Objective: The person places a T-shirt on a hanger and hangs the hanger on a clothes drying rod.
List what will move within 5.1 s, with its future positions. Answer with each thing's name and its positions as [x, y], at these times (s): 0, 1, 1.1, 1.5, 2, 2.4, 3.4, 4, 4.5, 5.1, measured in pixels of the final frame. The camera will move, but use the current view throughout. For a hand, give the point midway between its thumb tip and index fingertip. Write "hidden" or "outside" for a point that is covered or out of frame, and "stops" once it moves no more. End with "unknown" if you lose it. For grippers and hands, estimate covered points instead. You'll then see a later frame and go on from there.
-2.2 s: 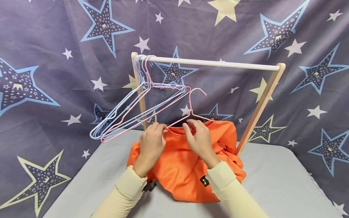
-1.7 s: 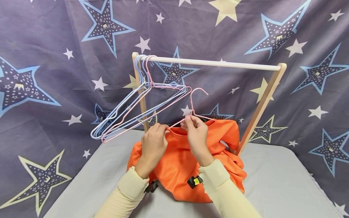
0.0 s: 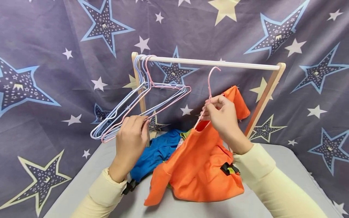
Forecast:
orange T-shirt: [201, 154] [223, 149] [232, 149] [246, 149] [248, 150] [246, 154] [244, 157] [245, 158] [247, 151] [247, 151]
pink hanger: [210, 101] [254, 69] [258, 69] [268, 73] [270, 82] [269, 89] [264, 97] stops
pink hanger: [149, 100] [149, 100] [149, 100] [149, 100] [149, 100] [152, 99] [160, 99] [165, 97] [171, 95] [174, 94]
left hand: [144, 118] [126, 106] [126, 106] [126, 107] [127, 108] [131, 110] [142, 113] [146, 113] [152, 113] [154, 115]
right hand: [201, 103] [244, 73] [249, 72] [256, 78] [260, 85] [260, 92] [256, 103] [259, 100] [257, 88] [223, 91]

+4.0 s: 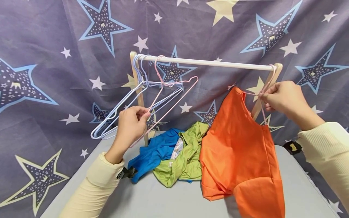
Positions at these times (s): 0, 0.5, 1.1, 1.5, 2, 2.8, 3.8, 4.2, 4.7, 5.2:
pink hanger: [164, 96] [171, 93] [173, 92] [177, 100] [176, 110] [172, 118] [171, 119] [172, 121] [171, 122] [169, 125]
left hand: [145, 112] [151, 111] [154, 113] [155, 119] [147, 123] [146, 132] [145, 133] [145, 134] [143, 136] [139, 138]
right hand: [255, 98] [254, 86] [221, 89] [208, 100] [197, 117] [185, 138] [189, 134] [190, 131] [191, 130] [195, 130]

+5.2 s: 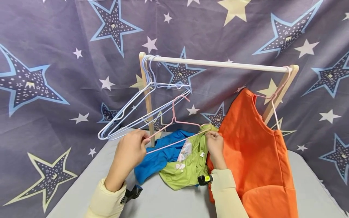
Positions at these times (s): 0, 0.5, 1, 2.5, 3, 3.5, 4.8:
pink hanger: [176, 128] [172, 130] [173, 133] [180, 133] [179, 132] [179, 132] [186, 132]
left hand: [145, 139] [141, 141] [140, 144] [150, 147] [149, 146] [149, 146] [155, 140]
right hand: [202, 133] [204, 133] [206, 134] [198, 129] [197, 130] [190, 129] [185, 130]

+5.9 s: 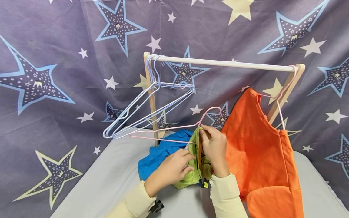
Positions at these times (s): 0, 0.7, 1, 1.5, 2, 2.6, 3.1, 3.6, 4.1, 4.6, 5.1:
pink hanger: [196, 127] [196, 127] [196, 127] [200, 126] [207, 124] [212, 123] [215, 122] [215, 124] [214, 126] [209, 127] [210, 124]
green T-shirt: [195, 161] [194, 156] [194, 156] [196, 159] [191, 156] [188, 153] [186, 152] [184, 152] stops
left hand: [190, 163] [195, 178] [190, 177] [178, 167] [165, 151] [156, 140] [151, 135] [143, 131] [145, 132] [149, 135] [149, 131]
right hand: [196, 127] [195, 127] [196, 126] [199, 126] [206, 125] [212, 124] [213, 123] [213, 127] [215, 128] [208, 128] [211, 127]

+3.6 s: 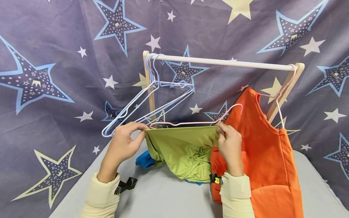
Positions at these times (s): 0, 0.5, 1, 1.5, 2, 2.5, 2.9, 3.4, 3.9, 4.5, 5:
pink hanger: [215, 123] [213, 125] [208, 126] [210, 123] [210, 122] [205, 122] [200, 123] [188, 126] [191, 125] [209, 120] [212, 119]
left hand: [142, 130] [144, 132] [149, 134] [149, 131] [154, 133] [159, 134] [160, 133] [163, 133] [165, 132] [156, 128] [150, 124]
right hand: [212, 126] [214, 127] [208, 127] [210, 126] [210, 125] [206, 125] [201, 126] [191, 127] [192, 127] [207, 124] [211, 123]

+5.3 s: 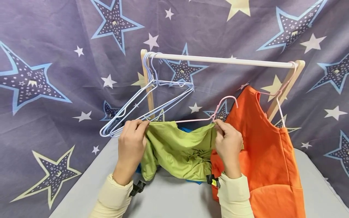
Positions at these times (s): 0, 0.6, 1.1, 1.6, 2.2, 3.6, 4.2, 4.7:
pink hanger: [212, 119] [215, 119] [210, 119] [204, 120] [196, 122] [180, 114] [178, 114] [177, 114]
left hand: [142, 123] [144, 127] [150, 128] [154, 129] [159, 130] [147, 126] [144, 125] [143, 125]
right hand: [211, 122] [214, 122] [207, 122] [202, 122] [195, 124] [211, 127] [214, 127] [221, 126]

